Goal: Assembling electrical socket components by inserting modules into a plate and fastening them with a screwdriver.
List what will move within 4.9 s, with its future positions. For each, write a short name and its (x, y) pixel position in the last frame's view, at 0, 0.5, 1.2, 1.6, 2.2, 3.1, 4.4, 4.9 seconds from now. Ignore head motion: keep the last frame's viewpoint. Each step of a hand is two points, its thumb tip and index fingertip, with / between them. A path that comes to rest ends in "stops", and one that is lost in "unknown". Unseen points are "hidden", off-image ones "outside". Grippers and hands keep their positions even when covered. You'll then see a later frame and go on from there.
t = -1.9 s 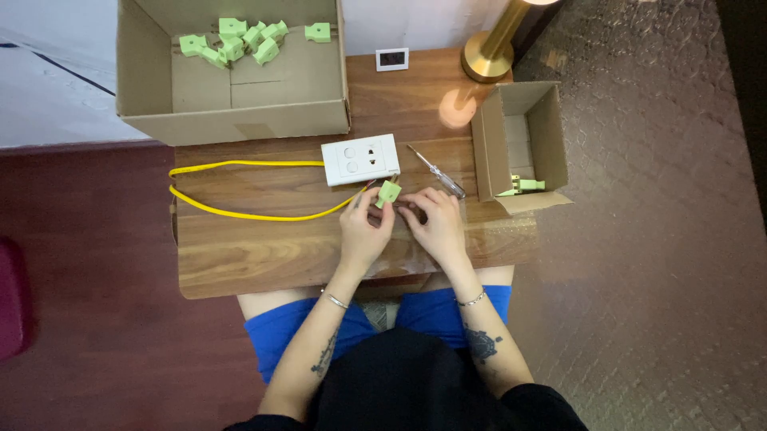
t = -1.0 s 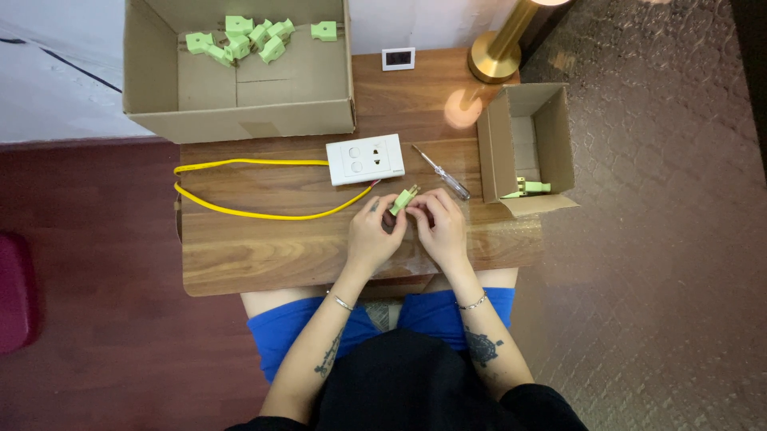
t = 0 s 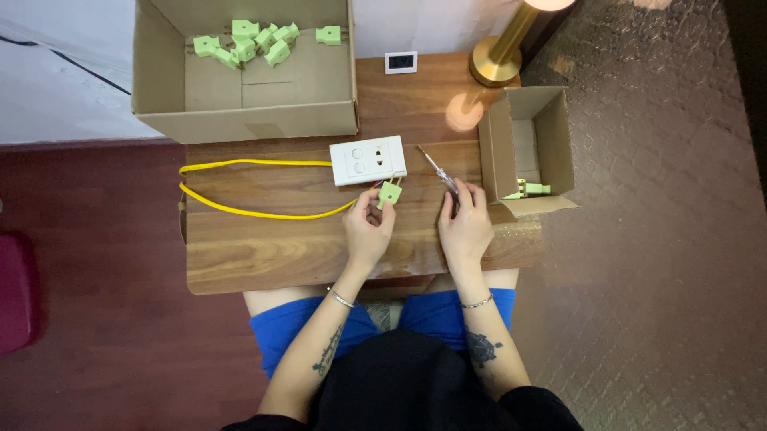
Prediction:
clear-handled screwdriver: (443, 175) (444, 197) (428, 221) (428, 222) (427, 217) stops
right hand: (448, 197)/(456, 183) (455, 211)/(456, 201) (439, 236)/(438, 226) (438, 237)/(437, 227) (432, 228)/(445, 225) (427, 222)/(435, 213) (437, 211)/(437, 202) (428, 216)/(435, 207)

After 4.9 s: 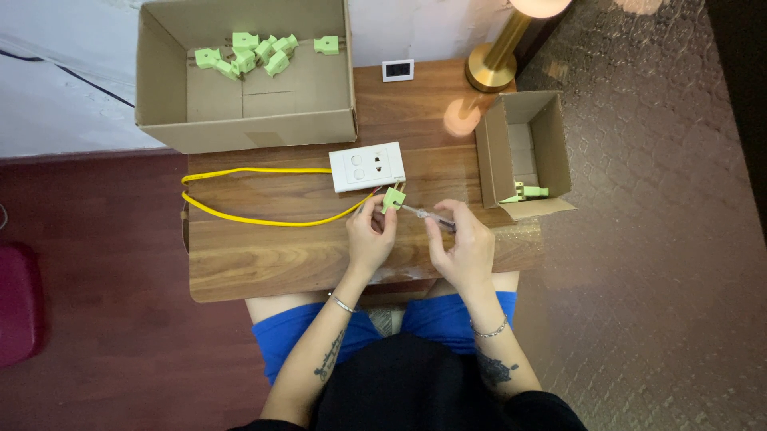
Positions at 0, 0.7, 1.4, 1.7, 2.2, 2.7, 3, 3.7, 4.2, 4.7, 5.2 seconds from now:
right hand: (428, 219)/(434, 210) (429, 222)/(433, 213) (430, 218)/(436, 211) (423, 225)/(435, 217) (425, 227)/(428, 223) (425, 222)/(438, 226) (427, 228)/(433, 219) (427, 221)/(439, 215) (425, 222)/(431, 223) (423, 221)/(433, 216) (430, 230)/(431, 224)

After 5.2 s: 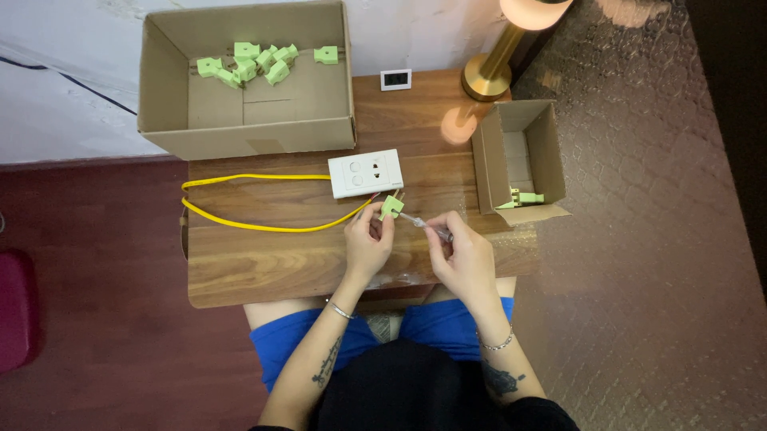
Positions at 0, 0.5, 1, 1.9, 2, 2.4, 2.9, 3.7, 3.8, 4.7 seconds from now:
light green two-pin plug: (392, 207) (392, 208) (393, 209) (395, 206) (396, 206) (392, 206) (390, 206) (391, 206) (390, 205) (517, 162)
clear-handled screwdriver: (424, 225) (423, 221) (425, 220) (429, 226) (429, 225) (424, 225) (421, 224) (441, 224) (450, 213) (412, 176)
left hand: (388, 217)/(387, 208) (388, 218)/(387, 210) (388, 218)/(388, 210) (394, 217)/(390, 208) (394, 217)/(390, 207) (390, 217)/(387, 207) (389, 217)/(386, 207) (389, 217)/(385, 207) (388, 216)/(384, 207) (511, 167)/(514, 153)
right hand: (428, 235)/(429, 230) (423, 226)/(431, 225) (425, 218)/(438, 226) (429, 235)/(433, 227) (430, 234)/(433, 227) (425, 235)/(428, 229) (420, 228)/(427, 227) (447, 230)/(449, 229) (456, 221)/(458, 218) (424, 205)/(430, 203)

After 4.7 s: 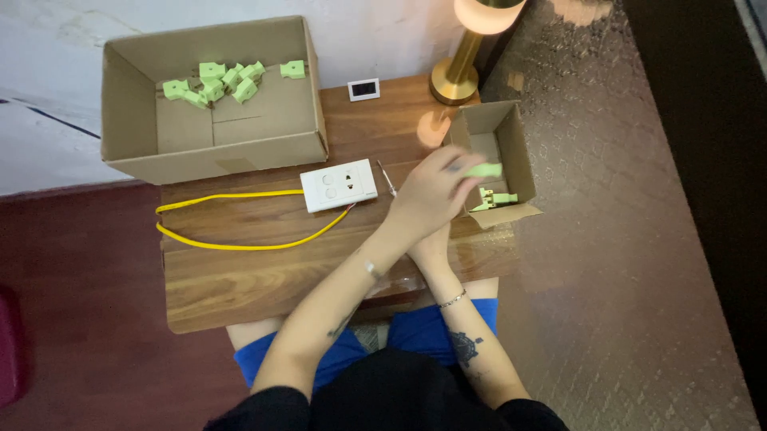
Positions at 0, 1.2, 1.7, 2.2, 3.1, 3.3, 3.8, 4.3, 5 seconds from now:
light green two-pin plug: (484, 171) hidden (501, 181) stops
clear-handled screwdriver: (392, 188) (402, 198) (400, 184) (403, 176) (395, 186) (397, 187) (398, 190) (400, 190) (405, 194)
light green two-pin plug: (294, 69) (294, 69) (294, 69) (294, 69) hidden hidden (338, 148) (376, 218) (380, 217)
left hand: (479, 176)/(481, 163) (571, 205)/(573, 207) unknown
right hand: (405, 215)/(412, 213) (401, 209)/(410, 196) (401, 197)/(411, 183) (402, 190)/(412, 177) (398, 197)/(406, 189) (399, 199)/(407, 190) (398, 204)/(407, 192) (399, 205)/(407, 194) (406, 204)/(413, 199)

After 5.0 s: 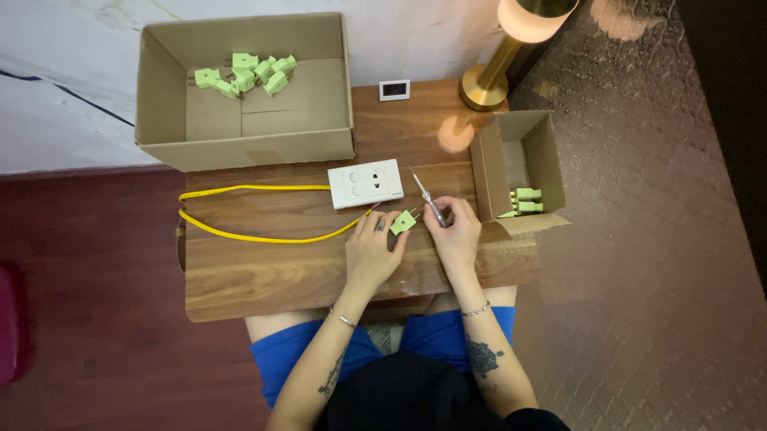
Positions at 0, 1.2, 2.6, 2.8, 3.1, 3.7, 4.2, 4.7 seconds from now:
clear-handled screwdriver: (428, 199) (426, 211) (413, 208) (411, 209) (410, 207) (415, 209) (414, 215) (405, 221)
right hand: (428, 209)/(436, 205) (413, 205)/(424, 206) (398, 208)/(407, 205) (397, 211)/(405, 207) (399, 210)/(406, 207) (404, 211)/(409, 209) (408, 216)/(402, 219) (395, 222)/(403, 216)

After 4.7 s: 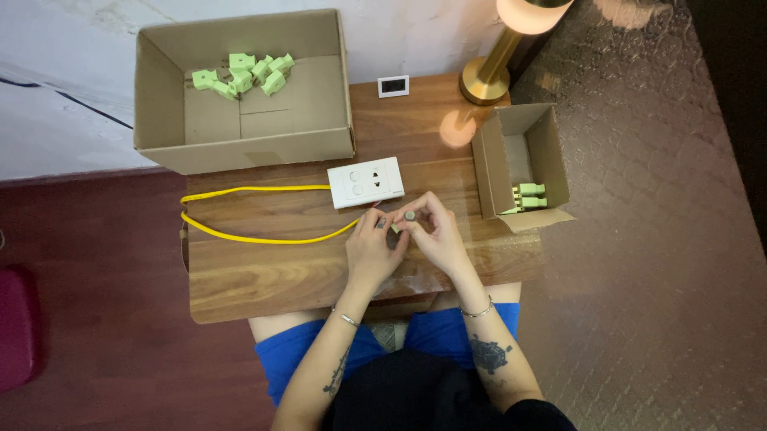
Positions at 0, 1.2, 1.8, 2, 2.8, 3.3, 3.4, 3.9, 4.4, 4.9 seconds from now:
clear-handled screwdriver: (406, 219) (420, 209) (415, 219) (415, 216) (414, 214) (422, 217) (420, 217) (416, 216) stops
right hand: (396, 221)/(404, 214) (411, 209)/(409, 207) (409, 222)/(410, 203) (411, 217)/(411, 210) (417, 215)/(409, 210) (412, 219)/(418, 209) (412, 217)/(416, 209) (405, 219)/(413, 205) (403, 219)/(407, 195) (417, 214)/(408, 200)

